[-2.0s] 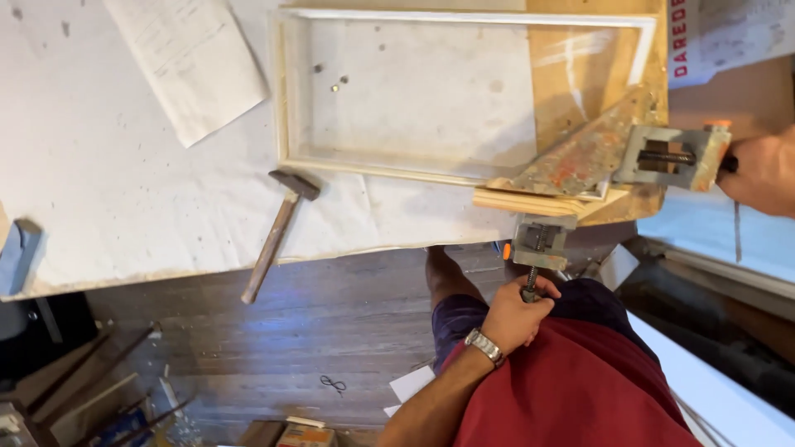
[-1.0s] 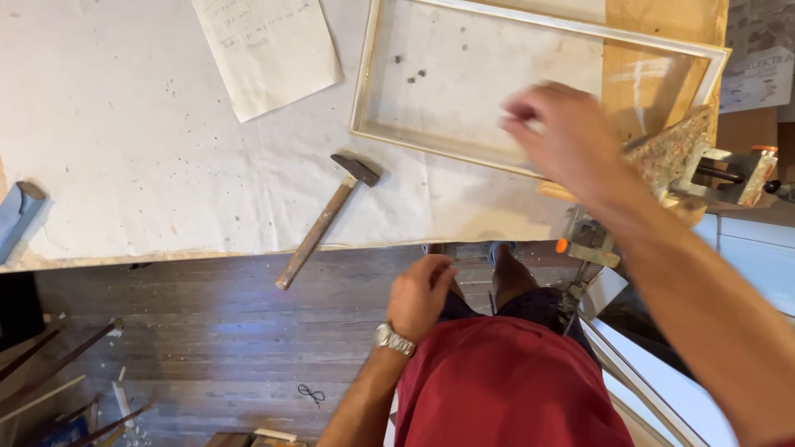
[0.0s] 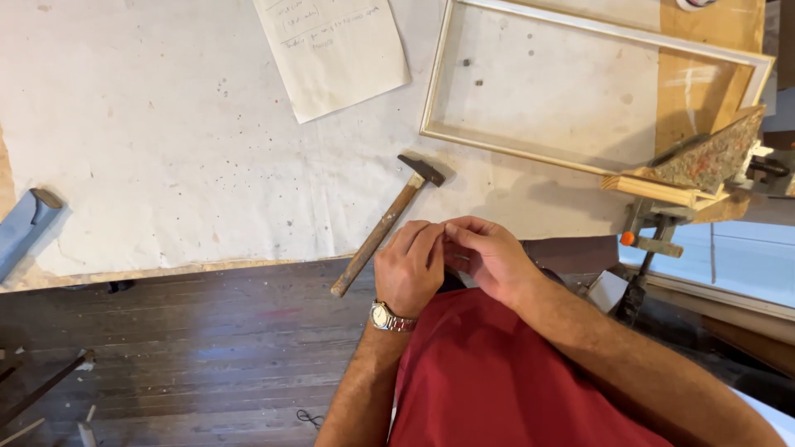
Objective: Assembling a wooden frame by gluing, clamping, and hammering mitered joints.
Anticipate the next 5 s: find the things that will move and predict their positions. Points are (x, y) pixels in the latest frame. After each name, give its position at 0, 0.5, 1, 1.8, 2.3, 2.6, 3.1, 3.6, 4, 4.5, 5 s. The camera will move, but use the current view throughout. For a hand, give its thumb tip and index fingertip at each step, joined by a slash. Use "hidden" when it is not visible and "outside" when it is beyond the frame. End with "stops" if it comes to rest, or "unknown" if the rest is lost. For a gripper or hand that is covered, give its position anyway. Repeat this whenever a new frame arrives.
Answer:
hammer with wooden handle: (388, 222) (408, 215) (700, 231) (735, 338) (715, 369) (720, 380) (766, 301) (724, 274) (725, 266) (772, 267) (775, 280)
left hand: (440, 234)/(443, 228) (410, 299)/(410, 296) (545, 312)/(549, 313) (716, 196)/(723, 204) (720, 191)/(727, 202) (717, 192)/(726, 203) (714, 192)/(722, 203) (723, 189)/(718, 204) (722, 190)/(719, 205) (733, 193)/(713, 206) (714, 178)/(722, 119)
right hand: (445, 228)/(440, 227) (432, 257)/(427, 255) (682, 263)/(661, 264) (718, 328)/(732, 345) (696, 355)/(700, 374) (703, 359)/(701, 371) (769, 348)/(758, 327) (749, 322)/(740, 307) (754, 320)/(746, 304) outside/(776, 298) outside/(792, 311)

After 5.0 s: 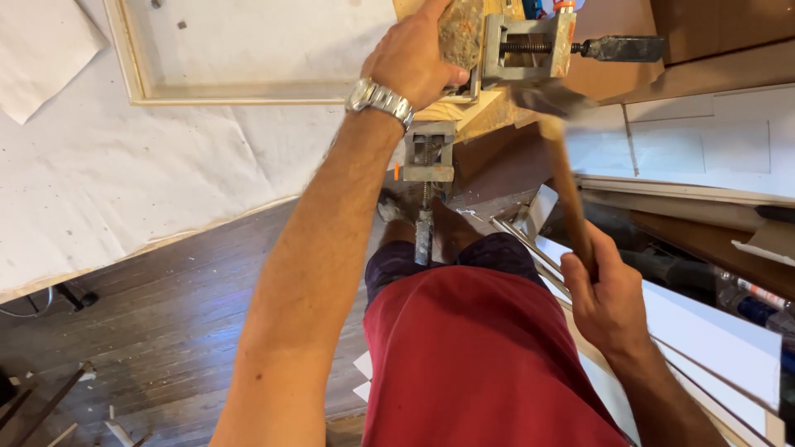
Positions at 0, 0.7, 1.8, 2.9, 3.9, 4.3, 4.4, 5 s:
hammer with wooden handle: (565, 184) (529, 156) (533, 142) (528, 149) (125, 226) stops
rectangular wooden frame: (296, 22) (296, 22) (296, 22) (296, 22) (296, 22) (296, 22) (296, 22) (279, 0)
metal corner clamp: (472, 87) (472, 87) (472, 87) (472, 87) (472, 87) (472, 87) (476, 81) (444, 125)
paint-stained triangular wooden block: (460, 37) (460, 37) (460, 37) (460, 37) (460, 37) (460, 37) (460, 37) (418, 90)
short pine wood strip: (429, 113) (429, 113) (429, 113) (429, 113) (429, 113) (429, 113) (429, 113) (378, 134)
left hand: (468, 78)/outside (472, 52)/(443, 57) (470, 56)/(448, 13) (468, 55)/outside (153, 223)/(148, 193) (403, 241)/(394, 215) (449, 229)/(438, 208) (407, 224)/(401, 220)
right hand: (572, 256)/(576, 217) (541, 240)/(550, 194) (540, 231)/(551, 189) (542, 236)/(553, 196) (508, 269)/(502, 253) (599, 87)/(620, 17) (593, 69)/(610, 29) (537, 117)/(577, 123)

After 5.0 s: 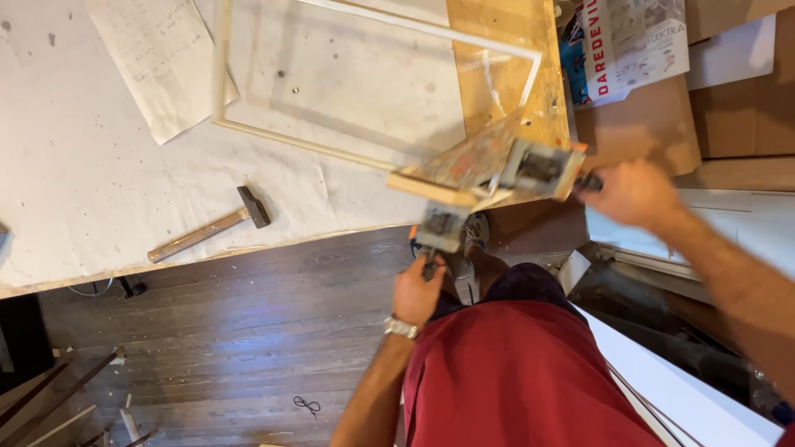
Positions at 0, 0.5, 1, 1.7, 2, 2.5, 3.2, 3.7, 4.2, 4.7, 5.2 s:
rectangular wooden frame: (373, 84) (488, 59) (347, 74) (331, 81) (338, 77) stops
metal corner clamp: (487, 190) (507, 222) (415, 233) (401, 211) (404, 214) (403, 207) (404, 206) (406, 206) (393, 196) stops
paint-stained triangular wooden block: (470, 161) (534, 213) (409, 204) (387, 182) (391, 178) (391, 178) (391, 178) (391, 178) (391, 178) (387, 173) (481, 110)
short pine wood strip: (431, 190) (455, 191) (365, 207) (346, 193) (345, 184) stops
left hand: (442, 268)/(438, 264) (400, 258)/(407, 240) (344, 271)/(349, 257) (334, 265)/(330, 256) (329, 267)/(332, 253) (335, 270)/(342, 262) (324, 279)/(307, 262) (294, 256)/(314, 276) (374, 233)/(332, 197) (376, 227)/(346, 194) (378, 225)/(345, 193)
right hand: (568, 194)/(605, 204) (570, 268)/(586, 281) (477, 265)/(499, 278) (468, 257)/(496, 272) (464, 257)/(491, 275) (477, 245)/(502, 234) (503, 236)/(492, 260) (487, 256)/(511, 247) (415, 222)/(452, 176) (400, 205)/(420, 149) (472, 138)/(497, 96)

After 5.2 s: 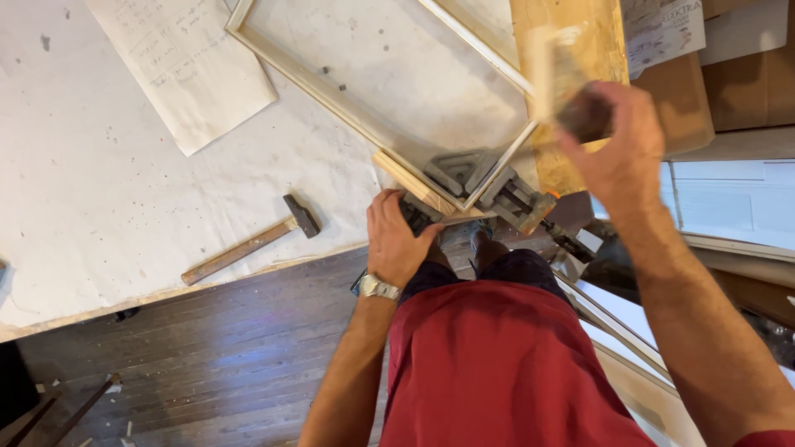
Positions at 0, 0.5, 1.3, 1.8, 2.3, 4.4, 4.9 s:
rectangular wooden frame: (388, 72) (384, 71) (314, 111) (274, 267) (245, 381) hidden (429, 374)
paint-stained triangular wooden block: (571, 99) (599, 108) stops
left hand: (441, 225)/(401, 194) (415, 166)/(400, 149) (272, 223)/(270, 196) unknown
right hand: (557, 129)/(596, 85) (512, 98)/(518, 70) unknown

